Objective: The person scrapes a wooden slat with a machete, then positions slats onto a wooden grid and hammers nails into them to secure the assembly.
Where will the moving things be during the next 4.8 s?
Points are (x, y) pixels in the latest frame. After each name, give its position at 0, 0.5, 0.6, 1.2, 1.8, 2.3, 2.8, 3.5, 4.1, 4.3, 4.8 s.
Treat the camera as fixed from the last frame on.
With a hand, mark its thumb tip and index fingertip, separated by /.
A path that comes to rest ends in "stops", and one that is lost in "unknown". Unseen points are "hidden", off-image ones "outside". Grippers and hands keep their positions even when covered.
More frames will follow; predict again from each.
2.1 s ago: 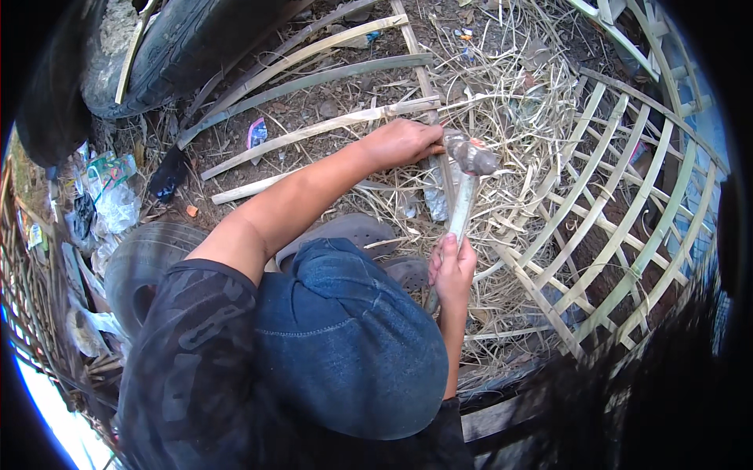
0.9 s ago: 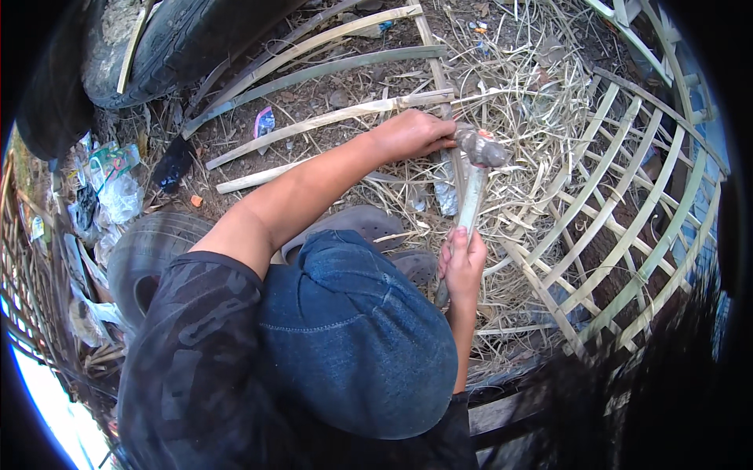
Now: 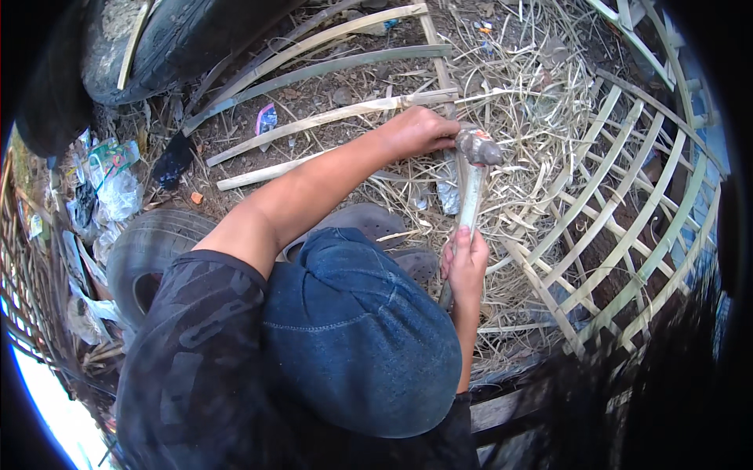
hammer with pale handle: (472, 190) (492, 200) (474, 190) (478, 199) (474, 201) (470, 191) (496, 218) (487, 171) (492, 181) (494, 187) (493, 198)
single pale bamboo slat: (309, 160) (305, 161) (305, 162) (311, 160) (318, 157) (311, 159) (319, 156) (453, 142) (445, 139) (442, 137) (330, 153)
left hand: (453, 145)/(448, 135) (458, 146)/(451, 136) (456, 145)/(453, 135) (453, 143)/(459, 134) (453, 144)/(456, 135) (450, 141)/(457, 133) (453, 153)/(441, 125) (460, 169)/(468, 141) (464, 161)/(477, 139) (454, 156)/(464, 128) (460, 144)/(454, 136)
right hand: (462, 224)/(452, 240) (473, 229)/(458, 241) (467, 221)/(454, 237) (466, 229)/(457, 245) (465, 231)/(455, 246) (465, 223)/(455, 238) (481, 242)/(466, 254) (469, 196)/(458, 207) (477, 204)/(463, 217) (477, 209)/(464, 223) (476, 222)/(460, 236)

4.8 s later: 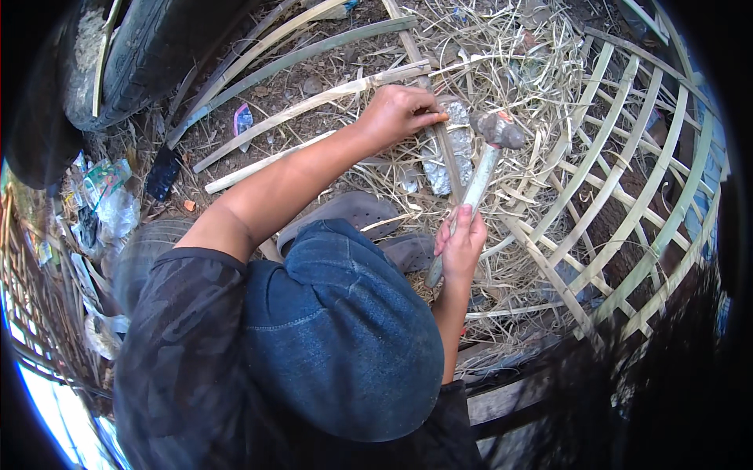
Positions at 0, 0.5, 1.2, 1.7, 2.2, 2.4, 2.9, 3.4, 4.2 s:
hammer with pale handle: (484, 173) (463, 169) (462, 167) (469, 176) (461, 165) (471, 179) (470, 163) (467, 165) (491, 173)

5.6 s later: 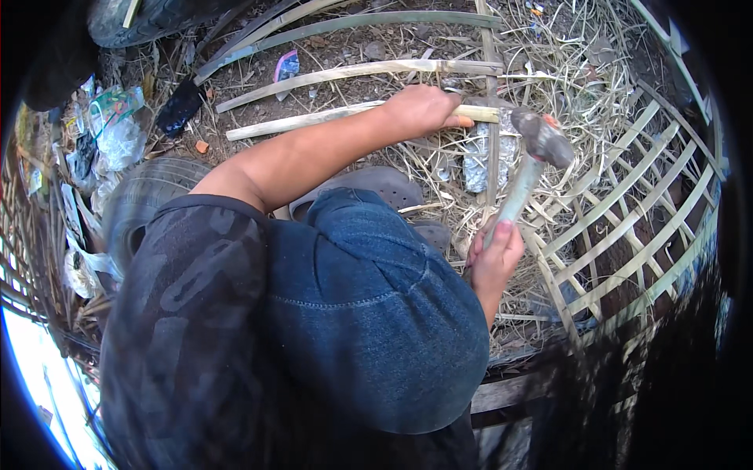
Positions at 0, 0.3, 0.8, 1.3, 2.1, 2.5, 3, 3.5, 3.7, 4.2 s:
hammer with pale handle: (521, 186) (509, 167) (520, 173) (524, 181) (488, 165) (497, 159) (493, 166) (459, 179) (495, 182) (534, 184)
single pale bamboo slat: (359, 109) (357, 109) (358, 110) (358, 108) (350, 108) (340, 111) (460, 109) stops
left hand: (470, 125)/(445, 111) (472, 128)/(446, 111) (469, 137)/(444, 110) (468, 138)/(443, 110) (460, 139)/(454, 108) (459, 135)/(452, 103) (461, 134)/(456, 109) (455, 135)/(450, 109) (456, 131)/(452, 104) (462, 145)/(452, 105)
right hand: (506, 215)/(484, 229) (502, 201)/(486, 219) (505, 209)/(487, 224) (506, 208)/(487, 218) (479, 199)/(483, 207) (483, 192)/(484, 201) (479, 201)/(481, 210) (465, 214)/(474, 221) (485, 217)/(487, 223) (517, 204)/(520, 211)

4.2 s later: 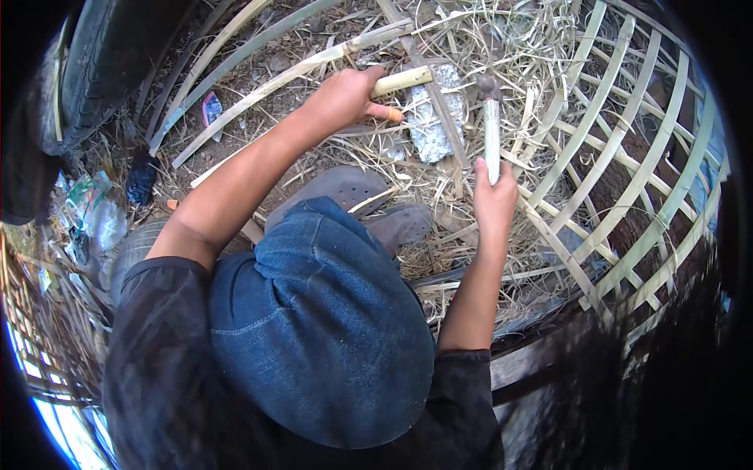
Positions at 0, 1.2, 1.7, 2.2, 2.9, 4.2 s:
single pale bamboo slat: (388, 83) (381, 90) (401, 77) (323, 115) (330, 116) (282, 35)
partly built bamboo slat frame: (247, 52) (247, 52) (247, 52) (265, 34) outside outside
left hand: (399, 120)/(377, 83) (390, 123)/(363, 93) (411, 75)/(399, 82) (418, 75)/(395, 90) (408, 70)/(375, 90) outside/(239, 58)
right hand: (482, 159)/(490, 164) (409, 86)/(424, 92) (412, 96)/(427, 74) (410, 95)/(425, 78) (432, 139)/(401, 94) (303, 135)/(288, 104)

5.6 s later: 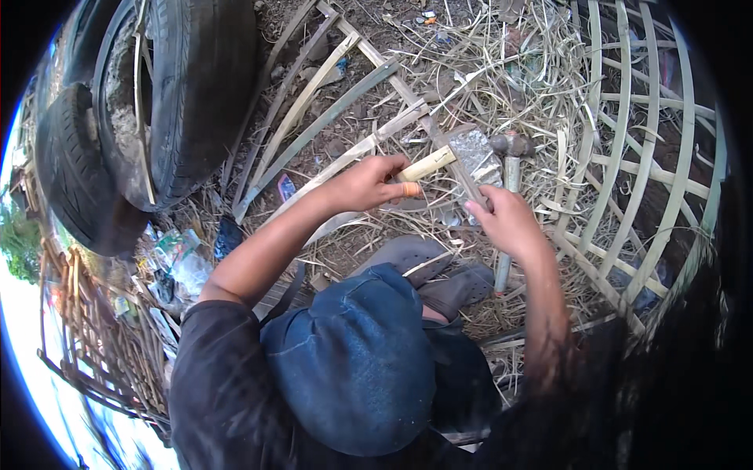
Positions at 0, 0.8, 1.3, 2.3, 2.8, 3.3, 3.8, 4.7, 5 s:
hammer with pale handle: (512, 182) (512, 182) (512, 187) (447, 218) (453, 205) (454, 222) (457, 218) (471, 193) (473, 195)
single pale bamboo slat: (347, 215) (409, 176) (413, 174) (408, 183) (408, 182) (414, 174) (416, 172) (414, 173) (417, 179)
right hand: (474, 207)/(478, 194) (435, 158)/(445, 157) (510, 207)/(522, 201) (458, 240)/(480, 234) (461, 234)/(488, 231) (464, 241)/(493, 239) (469, 236)/(496, 234) (478, 221)/(499, 220) (478, 224)/(496, 220)

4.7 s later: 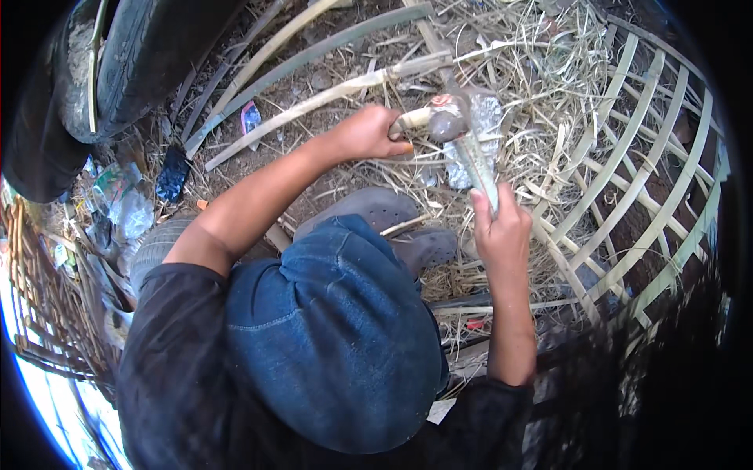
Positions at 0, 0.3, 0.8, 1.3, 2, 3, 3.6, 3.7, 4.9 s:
hammer with pale handle: (473, 161) (473, 163) (467, 163) (452, 194) (470, 158) (458, 199) (477, 329) (473, 348) (436, 407)
single pale bamboo slat: (400, 123) (401, 130) (396, 120) (386, 121) (388, 119) (387, 121) (374, 121) (365, 110) (343, 128)
partly built bamboo slat frame: (298, 61) (298, 61) (298, 61) (298, 61) (298, 61) (298, 61) (309, 29) (299, 26) (354, 14)
left hand: (406, 151)/(395, 135) (407, 156)/(393, 138) (407, 148)/(390, 131) (397, 147)/(388, 131) (399, 153)/(380, 137) (402, 148)/(386, 135) (410, 150)/(388, 134) (402, 143)/(379, 126) (278, 85)/(259, 51)
right hand: (471, 190)/(489, 194) (470, 193)/(485, 193) (463, 196)/(478, 194) (453, 208)/(473, 202) (462, 191)/(478, 189) (458, 225)/(479, 216) (458, 341)/(454, 338) (454, 356)/(449, 352) (417, 412)/(406, 408)

